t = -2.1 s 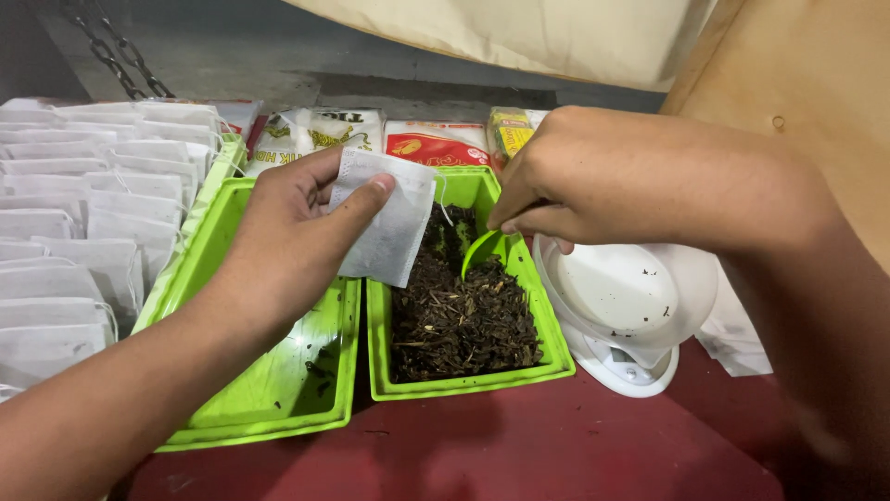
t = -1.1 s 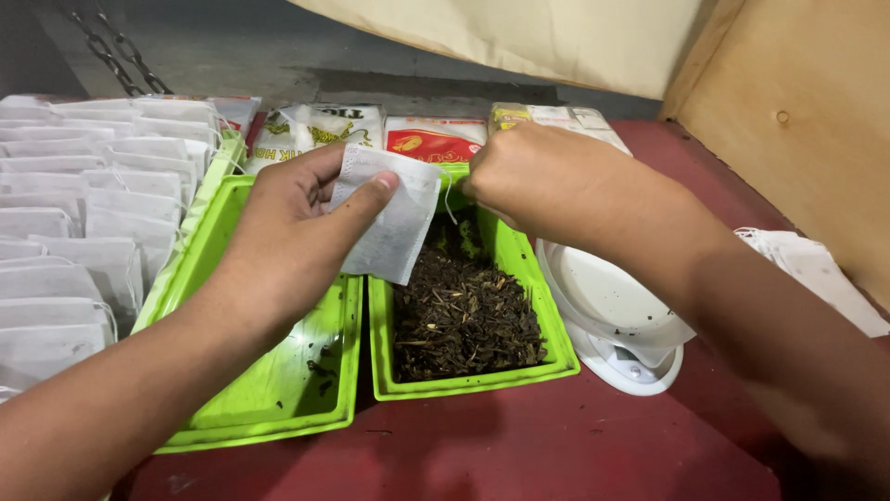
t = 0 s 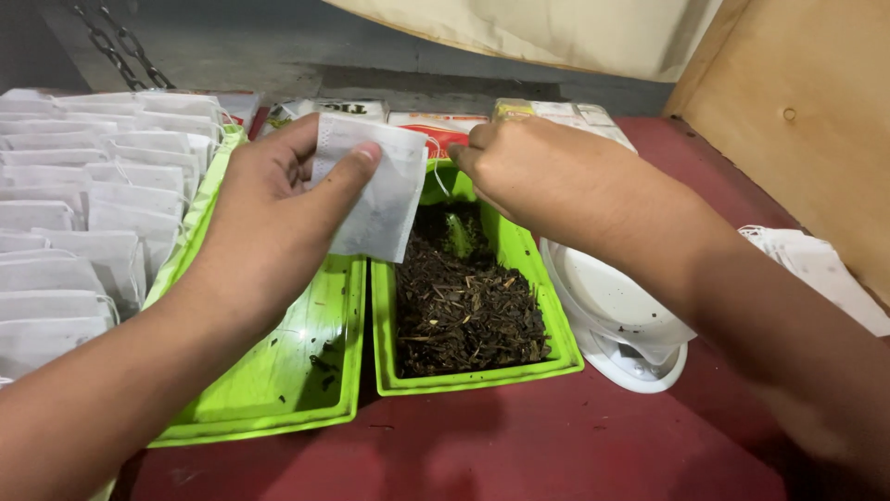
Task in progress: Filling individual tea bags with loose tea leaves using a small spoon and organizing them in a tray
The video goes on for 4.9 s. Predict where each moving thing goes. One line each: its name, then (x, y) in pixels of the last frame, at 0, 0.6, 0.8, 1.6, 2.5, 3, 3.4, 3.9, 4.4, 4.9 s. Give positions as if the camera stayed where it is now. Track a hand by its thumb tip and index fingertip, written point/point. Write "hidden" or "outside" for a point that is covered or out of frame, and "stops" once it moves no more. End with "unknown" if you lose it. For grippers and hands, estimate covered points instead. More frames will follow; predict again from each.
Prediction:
white drawstring tea bag: (373, 191) (372, 196) (375, 200) (397, 220) (426, 256) (424, 257) (428, 231) (432, 239) (430, 242) (414, 195)
green plastic spoon: (459, 227) (448, 240) (460, 230) (501, 189) (524, 136) (489, 135) (458, 129) (504, 144) (601, 243) (568, 283)
left hand: (376, 148)/(388, 161) (372, 149)/(384, 162) (378, 153)/(391, 166) (398, 171)/(412, 173) (447, 238)/(423, 213) (450, 243)/(427, 197) (448, 234)/(421, 169) (432, 206)/(436, 176) (436, 213)/(425, 210) (426, 171)/(392, 176)
right hand: (520, 184)/(496, 182) (507, 215)/(458, 239) (501, 200)/(480, 225) (537, 146)/(521, 159) (560, 95)/(546, 97) (507, 99)/(512, 98) (478, 101)/(498, 89) (572, 132)/(579, 148) (674, 317)/(670, 272) (646, 329)/(612, 282)

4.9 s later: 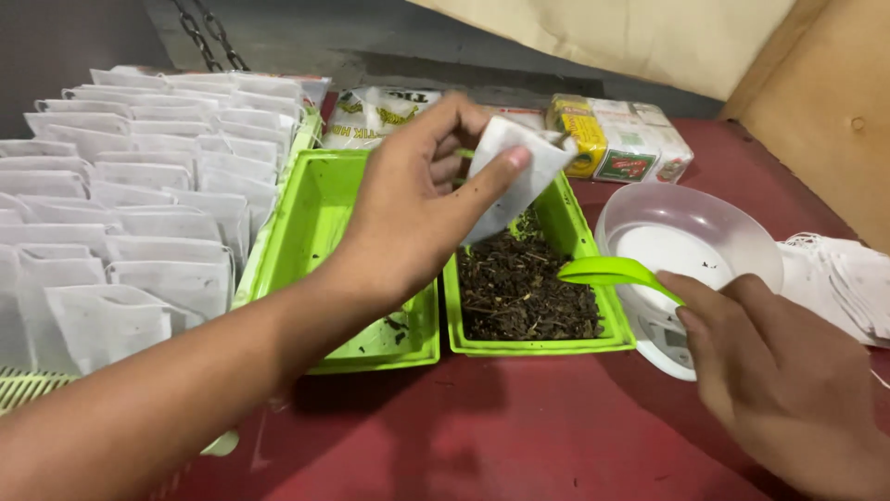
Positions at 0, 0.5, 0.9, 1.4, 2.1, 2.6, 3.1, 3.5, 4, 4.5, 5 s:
white drawstring tea bag: (510, 178) (457, 228) (449, 234) (446, 222) (469, 231) (473, 225) (453, 228) (465, 225) (491, 215) (509, 230) (514, 232)
green plastic spoon: (626, 271) (638, 270) (641, 213) (504, 156) (523, 160) (547, 168) (522, 175) (544, 207) (603, 156) (620, 145) (614, 137)
left hand: (524, 158)/(493, 161) (445, 190)/(443, 203) (447, 227)/(429, 203) (433, 189)/(459, 184) (468, 201)/(488, 199) (463, 191)/(486, 181) (429, 186)/(457, 175) (501, 263)/(489, 204) (519, 262)/(484, 193) (525, 274)/(520, 219) (525, 282)/(522, 224)
right hand: (699, 318)/(670, 272) (710, 318)/(683, 260) (716, 251)/(690, 197) (509, 130)/(525, 133) (543, 147)/(564, 151) (605, 139)/(620, 161) (565, 150)/(556, 174) (581, 165)/(549, 196) (663, 117)/(622, 150) (663, 101)/(638, 132) (663, 90)/(631, 115)

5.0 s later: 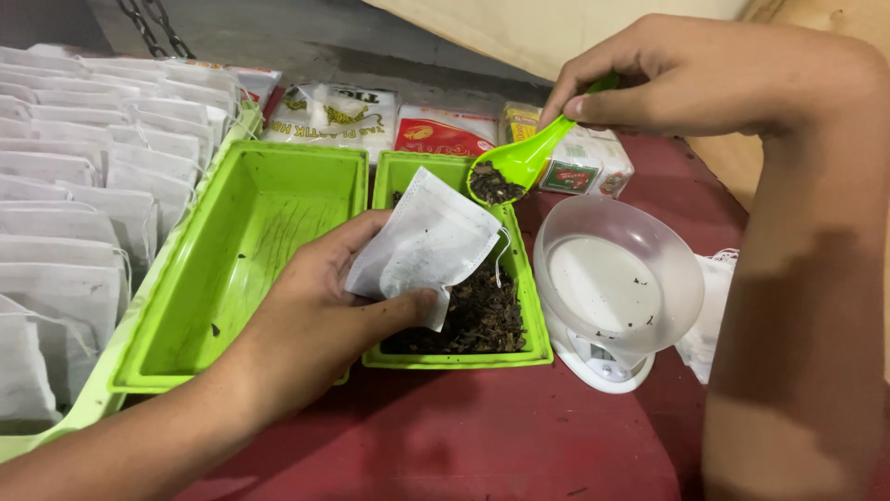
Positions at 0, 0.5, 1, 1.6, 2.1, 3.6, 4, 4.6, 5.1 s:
white drawstring tea bag: (424, 246) (423, 243) (425, 246) (420, 183) (439, 245) (442, 247) (431, 221) stops
green plastic spoon: (534, 153) (532, 163) (551, 220) (543, 253) (546, 250) (536, 234) (502, 179) (497, 195) (525, 167)
left hand: (431, 300)/(436, 238) (431, 299)/(433, 240) (431, 295)/(436, 245) (407, 161)/(401, 192) (444, 216)/(427, 243) (445, 211)/(433, 250) (429, 195)/(442, 194) (428, 199)/(446, 191) (427, 197)/(428, 212)
right hand: (577, 109)/(552, 132) (584, 113)/(562, 144) (593, 212)/(571, 215) (599, 262)/(585, 258) (609, 272)/(584, 253) (590, 253)/(565, 224) (539, 185)/(522, 167) (517, 195)/(529, 199) (569, 144)/(580, 174)

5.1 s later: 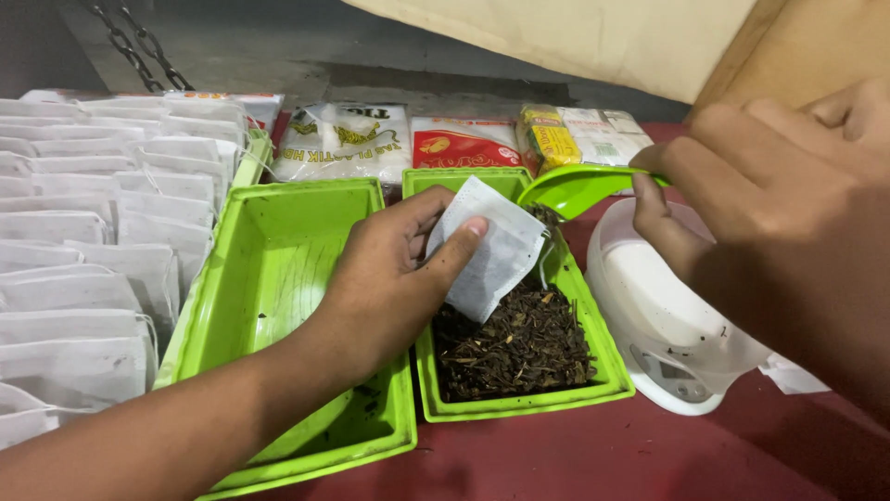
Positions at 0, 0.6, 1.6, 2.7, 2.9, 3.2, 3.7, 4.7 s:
white drawstring tea bag: (487, 250) (484, 255) (462, 228) (456, 229) (455, 211) (445, 232) (472, 252) (480, 266)
green plastic spoon: (591, 182) (553, 189) (575, 228) (535, 247) (528, 272) (535, 278) (562, 258) (593, 197)
left hand: (481, 226)/(480, 242) (486, 232)/(482, 221) (464, 227)/(443, 186) (462, 206)/(445, 165) (433, 182)/(446, 147) (427, 190)/(437, 153) (493, 238)/(467, 196) (483, 225)/(481, 222)
right hand: (643, 153)/(661, 186) (591, 174)/(601, 173) (619, 205)/(642, 212) (564, 241)/(578, 234) (555, 261)/(568, 269) (560, 261)/(559, 267) (595, 230)/(595, 243) (617, 170)/(630, 181)

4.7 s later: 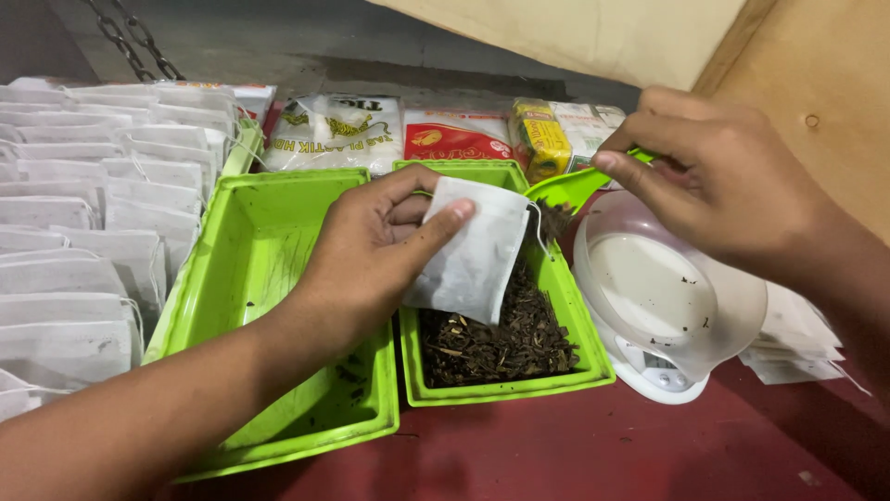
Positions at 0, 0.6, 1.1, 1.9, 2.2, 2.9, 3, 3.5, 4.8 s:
white drawstring tea bag: (469, 252) (477, 261) (472, 265) (476, 259) (486, 257) (464, 234) (455, 223) (470, 239) (743, 259)
green plastic spoon: (580, 185) (600, 155) (583, 170) (560, 179) (530, 212) (585, 162) (553, 208) (523, 297) (523, 297)
left hand: (471, 211)/(470, 209) (494, 242)/(461, 227) (498, 262)/(476, 218) (498, 254)/(478, 212) (504, 264)/(501, 194) (471, 212)/(453, 207) (462, 195)/(445, 193) (479, 216)/(481, 209) (758, 232)/(733, 216)
right hand: (603, 158)/(617, 170) (641, 115)/(640, 142) (619, 135)/(625, 157) (591, 152)/(600, 163) (548, 230)/(547, 196) (615, 134)/(654, 157) (580, 184)/(604, 187) (579, 305)/(592, 261) (770, 315)/(730, 256)

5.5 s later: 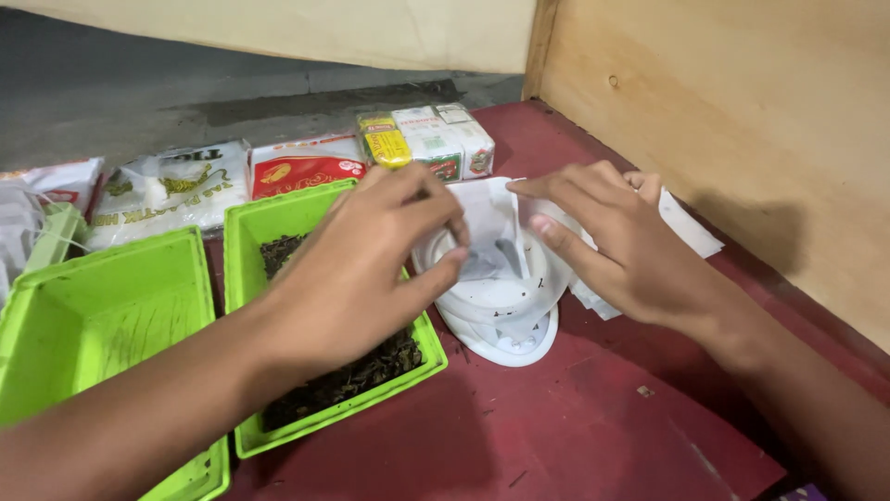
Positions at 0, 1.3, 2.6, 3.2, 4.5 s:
left hand: (462, 265)/(464, 243) (390, 300)/(390, 301) (403, 325)/(390, 318) (398, 325)/(394, 323) (404, 324)/(393, 328)
right hand: (535, 223)/(504, 196) (540, 221)/(502, 223) (540, 216)/(513, 230) (529, 227)/(506, 246) (544, 208)/(517, 202)

